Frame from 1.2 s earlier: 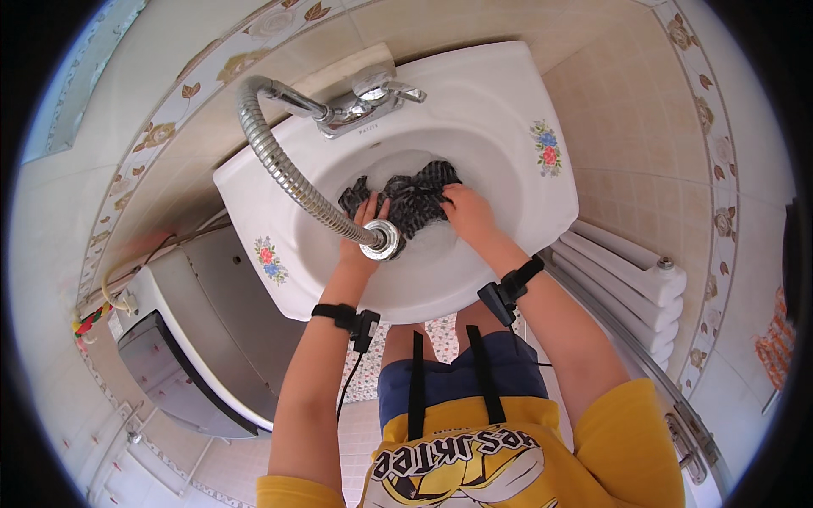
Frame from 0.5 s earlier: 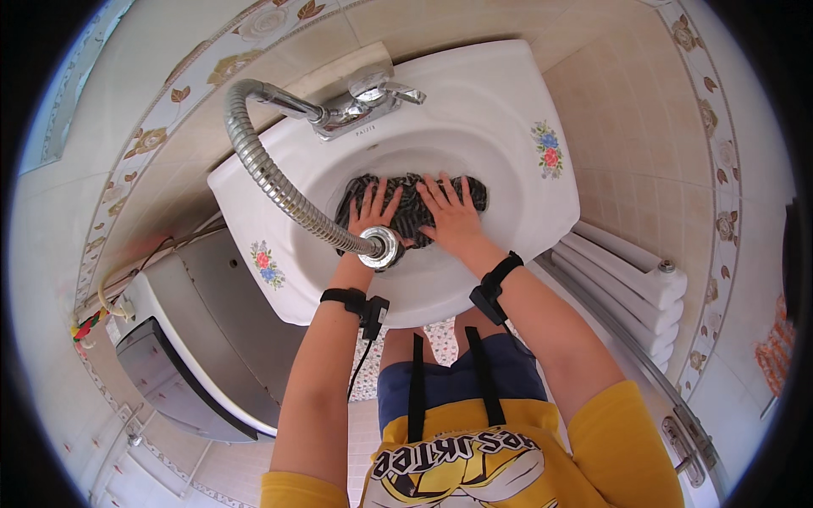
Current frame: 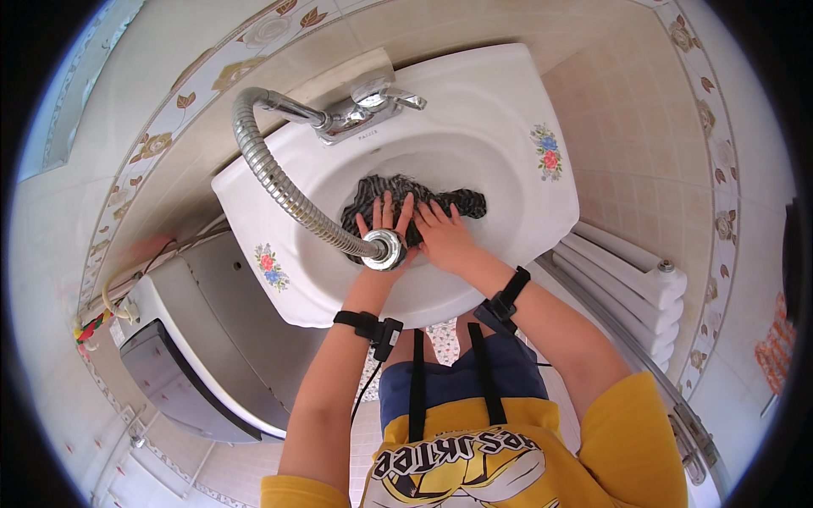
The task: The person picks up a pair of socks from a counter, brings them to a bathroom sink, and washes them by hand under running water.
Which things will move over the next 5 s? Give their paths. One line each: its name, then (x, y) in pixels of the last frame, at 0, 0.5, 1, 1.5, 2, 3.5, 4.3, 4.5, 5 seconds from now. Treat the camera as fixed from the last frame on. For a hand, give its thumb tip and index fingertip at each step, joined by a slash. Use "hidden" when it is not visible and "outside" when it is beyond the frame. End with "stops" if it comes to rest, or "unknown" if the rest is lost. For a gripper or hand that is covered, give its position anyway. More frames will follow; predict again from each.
black and gray striped socks: (409, 207) (430, 232) (429, 234) (431, 236) (429, 240) (431, 257) (427, 269) (426, 272) (410, 265)
left hand: (410, 244)/(395, 197) (426, 258)/(427, 236) (438, 249)/(406, 226) (439, 240)/(429, 225) (422, 222)/(417, 222) (450, 273)/(441, 250) (406, 274)/(417, 245) (405, 272)/(419, 247) (414, 271)/(407, 254)
right hand: (426, 241)/(420, 207) (440, 204)/(423, 215) (434, 202)/(430, 214) (444, 213)/(431, 209) (435, 207)/(432, 224) (420, 227)/(433, 235) (417, 247)/(406, 262) (413, 284)/(412, 284) (417, 277)/(417, 259)

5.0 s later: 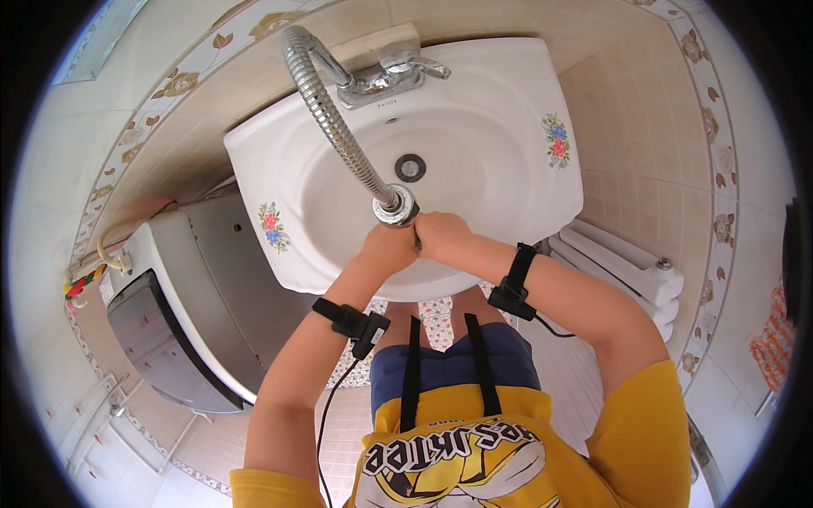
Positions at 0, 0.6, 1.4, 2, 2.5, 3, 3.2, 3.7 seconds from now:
black and gray striped socks: (415, 237) (414, 235) (425, 241) (419, 243) (419, 235) (421, 255) (405, 266) (378, 290)
left hand: (418, 244)/(413, 226) (421, 242)/(418, 223) (412, 244)/(421, 227) (415, 249)/(413, 244) (414, 256)/(406, 221) (402, 276)/(391, 251) (409, 290)/(385, 262) (374, 292)/(356, 281)
right hand: (420, 251)/(422, 233) (423, 247)/(422, 224) (426, 265)/(428, 255) (430, 259)/(433, 240) (428, 256)/(423, 225) (435, 246)/(427, 231) (416, 265)/(410, 238) (403, 293)/(389, 264)

